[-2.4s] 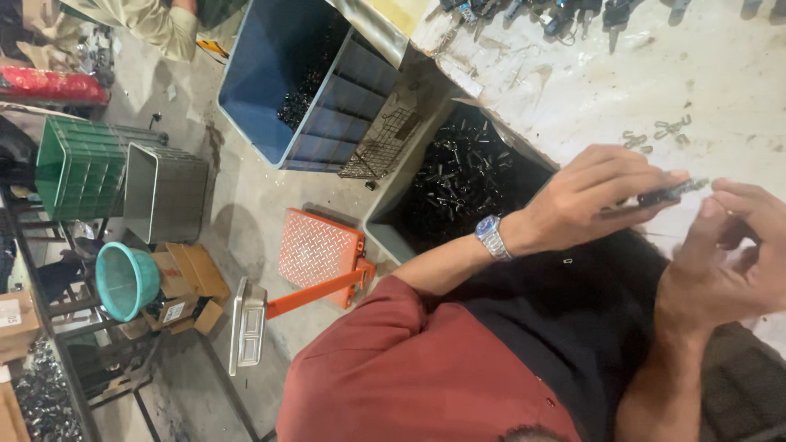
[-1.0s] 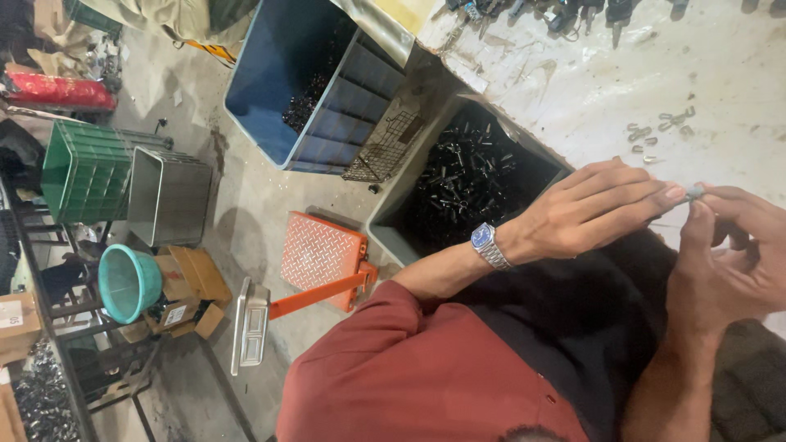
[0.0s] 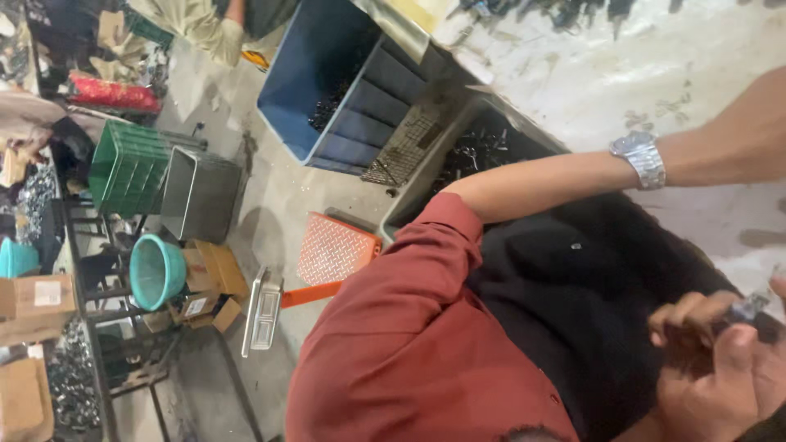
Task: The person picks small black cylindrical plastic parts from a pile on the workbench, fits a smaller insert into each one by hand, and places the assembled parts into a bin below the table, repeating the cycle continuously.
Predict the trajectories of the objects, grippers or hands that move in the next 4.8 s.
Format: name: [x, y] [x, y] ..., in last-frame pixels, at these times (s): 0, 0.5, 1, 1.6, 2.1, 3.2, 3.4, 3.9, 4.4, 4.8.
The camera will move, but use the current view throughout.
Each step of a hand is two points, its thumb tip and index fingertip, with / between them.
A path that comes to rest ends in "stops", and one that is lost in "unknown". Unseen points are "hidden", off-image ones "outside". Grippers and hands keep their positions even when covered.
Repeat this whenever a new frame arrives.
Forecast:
grey lock cylinder with key: [749, 312] [761, 298] hidden hidden hidden hidden hidden hidden hidden hidden
black cylindrical housing: hidden [741, 251] [599, 206] [507, 177] hidden hidden hidden hidden hidden hidden
grey lock cylinder with key: hidden hidden hidden hidden hidden hidden [633, 27] [623, 59] [614, 90] [607, 114]
right hand: [755, 330]/[769, 283] [755, 317]/[761, 295] [662, 294]/[664, 279] [634, 219]/[645, 201] [667, 170]/[677, 155] [614, 169]/[626, 143] [614, 164]/[627, 132] [611, 163]/[628, 142] [648, 176]/[654, 160] [660, 207]/[670, 198]

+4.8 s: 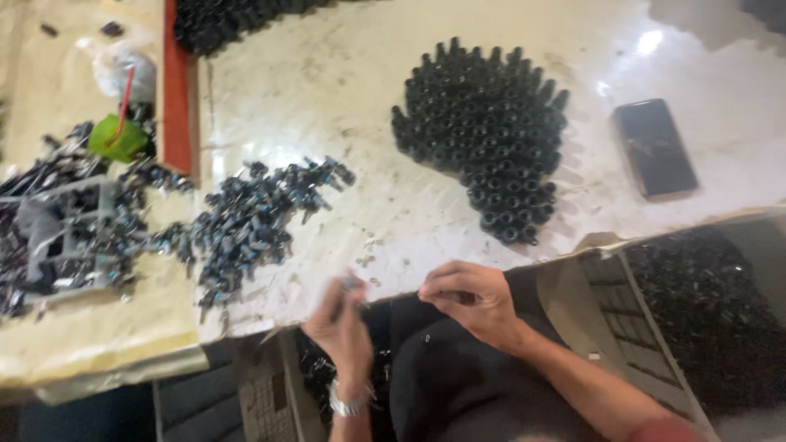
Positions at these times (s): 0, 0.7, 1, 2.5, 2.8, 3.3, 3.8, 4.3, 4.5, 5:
grey lock cylinder with key: [352, 284] [434, 319] [453, 304] [499, 287] [486, 294] [471, 314] hidden hidden hidden hidden
black cylindrical housing: hidden hidden hidden hidden [462, 298] [452, 318] [367, 367] hidden hidden hidden
grey lock cylinder with key: hidden hidden hidden hidden hidden hidden hidden [303, 193] [308, 214] [448, 292]
left hand: [360, 283]/[357, 273] [433, 327]/[435, 318] [449, 313]/[452, 307] [457, 256]/[461, 241] [469, 297]/[480, 271] [454, 321]/[450, 276] [368, 364]/[367, 323] [311, 206]/[317, 187] [323, 214]/[321, 193] [443, 316]/[436, 302]
right hand: [428, 296]/[425, 290] [449, 324]/[451, 314] [467, 311]/[470, 302] [514, 297]/[508, 291] [500, 296]/[498, 291] [490, 324]/[472, 310] [428, 312]/[419, 295] [459, 303]/[444, 296] [483, 288]/[478, 278] [465, 287]/[467, 278]

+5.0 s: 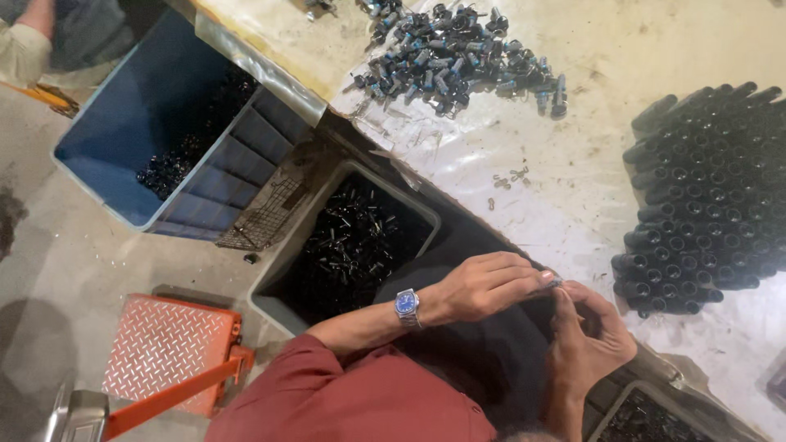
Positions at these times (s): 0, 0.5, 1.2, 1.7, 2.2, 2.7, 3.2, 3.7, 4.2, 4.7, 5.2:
grey lock cylinder with key: [551, 281] [575, 306] [607, 341] [543, 323] hidden hidden hidden hidden hidden hidden hidden
black cylindrical housing: hidden hidden [581, 296] [539, 312] hidden hidden hidden hidden hidden hidden hidden
grey lock cylinder with key: hidden hidden hidden hidden hidden hidden [521, 134] [497, 277] [524, 291] [604, 357] [586, 336]
left hand: [533, 290]/[547, 277] [541, 332]/[563, 308] [578, 305]/[576, 289] [520, 318]/[543, 301] [420, 233]/[450, 234] [583, 95]/[591, 97] [522, 151]/[538, 137] [494, 267]/[499, 270] [509, 293]/[511, 287] [617, 255]/[628, 231] [572, 308]/[574, 289]
right hand: [559, 292]/[570, 288] [571, 321]/[560, 316] [608, 357]/[607, 342] [530, 318]/[536, 316] [508, 212]/[534, 183] [559, 294]/[565, 288] [543, 309]/[546, 302] [543, 300]/[559, 296] [533, 306]/[549, 299] [603, 363]/[603, 355] [587, 351]/[589, 338]

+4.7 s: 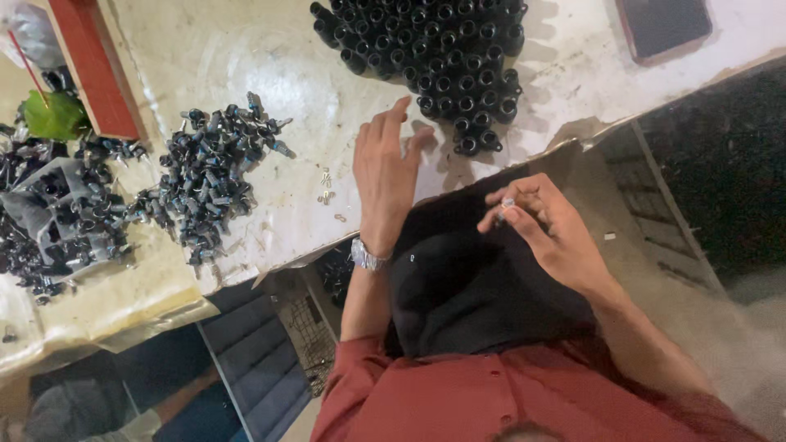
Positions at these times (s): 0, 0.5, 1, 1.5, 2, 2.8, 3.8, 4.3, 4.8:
grey lock cylinder with key: [506, 206] [483, 208] [452, 236] hidden hidden hidden hidden hidden hidden
black cylindrical housing: hidden [440, 204] [436, 235] hidden hidden hidden hidden hidden hidden
grey lock cylinder with key: hidden hidden hidden hidden [262, 174] [401, 246] [509, 217] [464, 204] [427, 242]
black cylindrical housing: hidden hidden hidden hidden hidden hidden [438, 125] [432, 206] [414, 244]
left hand: [427, 133]/[410, 111] [449, 208]/[426, 204] [435, 252]/[428, 223] [307, 236]/[318, 217] [257, 173]/[249, 160] [384, 240]/[400, 233] [440, 135]/[431, 114] [420, 211]/[429, 183] [420, 253]/[399, 216]
right hand: [509, 213]/[507, 204] [494, 217]/[487, 205] [447, 270]/[442, 259] [343, 192]/[323, 164] [353, 183]/[346, 174] [412, 241]/[410, 230] [514, 217]/[509, 207] [480, 210]/[474, 203] [423, 246]/[428, 232]

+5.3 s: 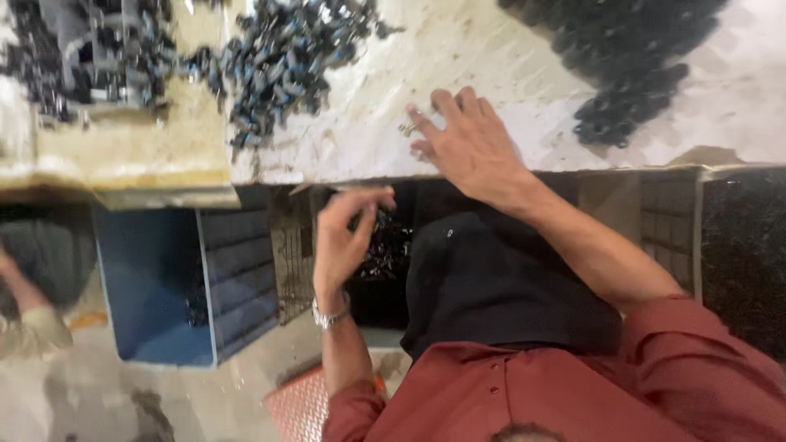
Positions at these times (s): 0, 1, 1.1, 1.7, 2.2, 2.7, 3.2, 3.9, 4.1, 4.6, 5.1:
grey lock cylinders with keys on ring: hidden [350, 97] [390, 128] [460, 207] [482, 207] [559, 242] [589, 211] [556, 190] [531, 205] [486, 212] [463, 196]
black cylindrical housing: hidden hidden hidden hidden hidden [586, 101] [582, 93] [532, 186] [518, 203] [446, 200] [436, 191]
left hand: [366, 204]/[374, 190] [321, 59]/[337, 37] [371, 100]/[385, 77] [447, 204]/[460, 202] [478, 215]/[471, 210] [548, 129]/[556, 100] [574, 115]/[574, 84] [520, 196]/[527, 176] [511, 210]/[526, 191] [444, 196]/[457, 183] [444, 203]/[452, 166]
right hand: [417, 149]/[415, 112] [464, 129]/[462, 119] [467, 140]/[468, 131] [473, 201]/[477, 191] [493, 209]/[500, 199] [563, 242]/[561, 228] [593, 216]/[596, 177] [566, 203]/[569, 195] [535, 224]/[535, 220] [497, 226]/[490, 206] [466, 211]/[457, 192]

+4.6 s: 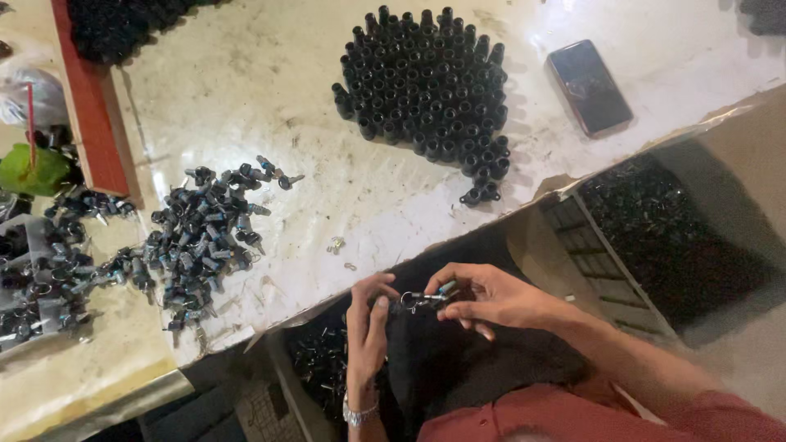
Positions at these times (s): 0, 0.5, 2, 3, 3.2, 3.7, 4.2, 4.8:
grey lock cylinders with keys on ring: [430, 297] [404, 293] [351, 314] [423, 276] [418, 282] [425, 268] [430, 261] [487, 285]
left hand: [390, 299]/[396, 282] [391, 307]/[385, 271] [341, 309]/[344, 292] [418, 269]/[419, 261] [413, 273]/[414, 266] [422, 269]/[422, 267] [428, 271]/[429, 269] [436, 238]/[427, 224]
right hand: [444, 306]/[431, 291] [412, 306]/[397, 293] [355, 242]/[349, 233] [458, 261]/[452, 256] [449, 264]/[445, 255] [441, 265]/[439, 258] [445, 265]/[442, 257] [490, 280]/[486, 269]

